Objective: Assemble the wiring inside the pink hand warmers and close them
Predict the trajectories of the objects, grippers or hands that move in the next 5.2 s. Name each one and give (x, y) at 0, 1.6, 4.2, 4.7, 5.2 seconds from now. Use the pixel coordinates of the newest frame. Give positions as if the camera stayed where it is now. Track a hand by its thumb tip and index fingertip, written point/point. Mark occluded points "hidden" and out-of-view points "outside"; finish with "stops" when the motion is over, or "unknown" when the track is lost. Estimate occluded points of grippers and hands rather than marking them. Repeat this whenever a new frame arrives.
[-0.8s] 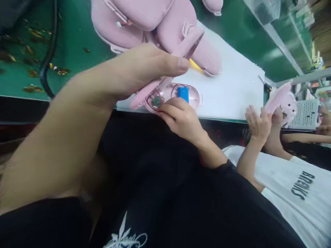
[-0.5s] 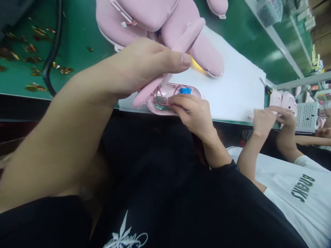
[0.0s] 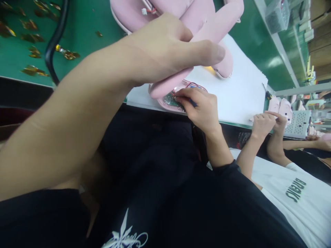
pink oval hand warmer: (199, 45) (136, 28) outside stops
left hand: (222, 51)/(180, 72) (175, 43)/(147, 57) unknown
right hand: (178, 96)/(173, 95) (149, 92)/(148, 92) (305, 37)/(301, 29) (303, 28)/(287, 36) (298, 32)/(285, 39)

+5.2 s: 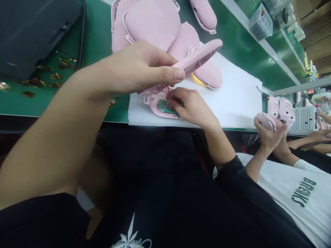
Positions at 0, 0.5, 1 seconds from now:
pink oval hand warmer: (186, 64) (192, 69) (179, 64)
left hand: (191, 74)/(167, 85) (192, 82)/(177, 86) (181, 67)/(168, 84)

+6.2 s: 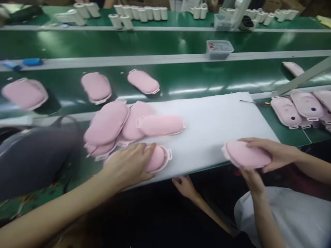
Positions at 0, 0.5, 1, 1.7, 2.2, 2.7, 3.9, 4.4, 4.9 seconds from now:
pink oval hand warmer: (147, 158) (126, 157) (121, 156) (113, 158) (118, 161) stops
left hand: (149, 166)/(155, 144) (144, 156)/(142, 152) (135, 155)/(143, 149) (126, 157)/(132, 154) (130, 162)/(138, 154) (132, 164)/(137, 156) (131, 156)/(126, 157) (128, 157)/(126, 159) (133, 156)/(122, 165)

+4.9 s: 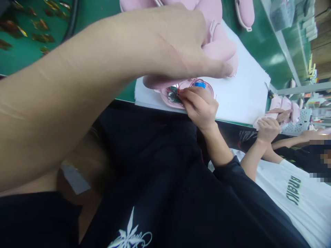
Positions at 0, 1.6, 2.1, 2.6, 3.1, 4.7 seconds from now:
pink oval hand warmer: (194, 65) (243, 97) stops
pink oval hand warmer: hidden hidden (210, 74) (196, 68) (207, 51) (212, 44)
right hand: (183, 95)/(176, 94) (252, 135)/(246, 132) (238, 135)/(244, 125) (187, 109)/(180, 107) (182, 95)/(181, 101) (185, 94)/(185, 99)

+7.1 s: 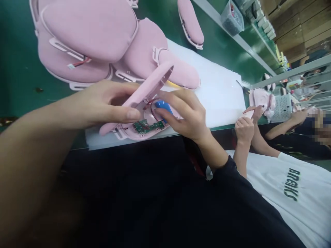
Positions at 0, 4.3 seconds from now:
right hand: (158, 113)/(153, 103) (148, 113)/(142, 110)

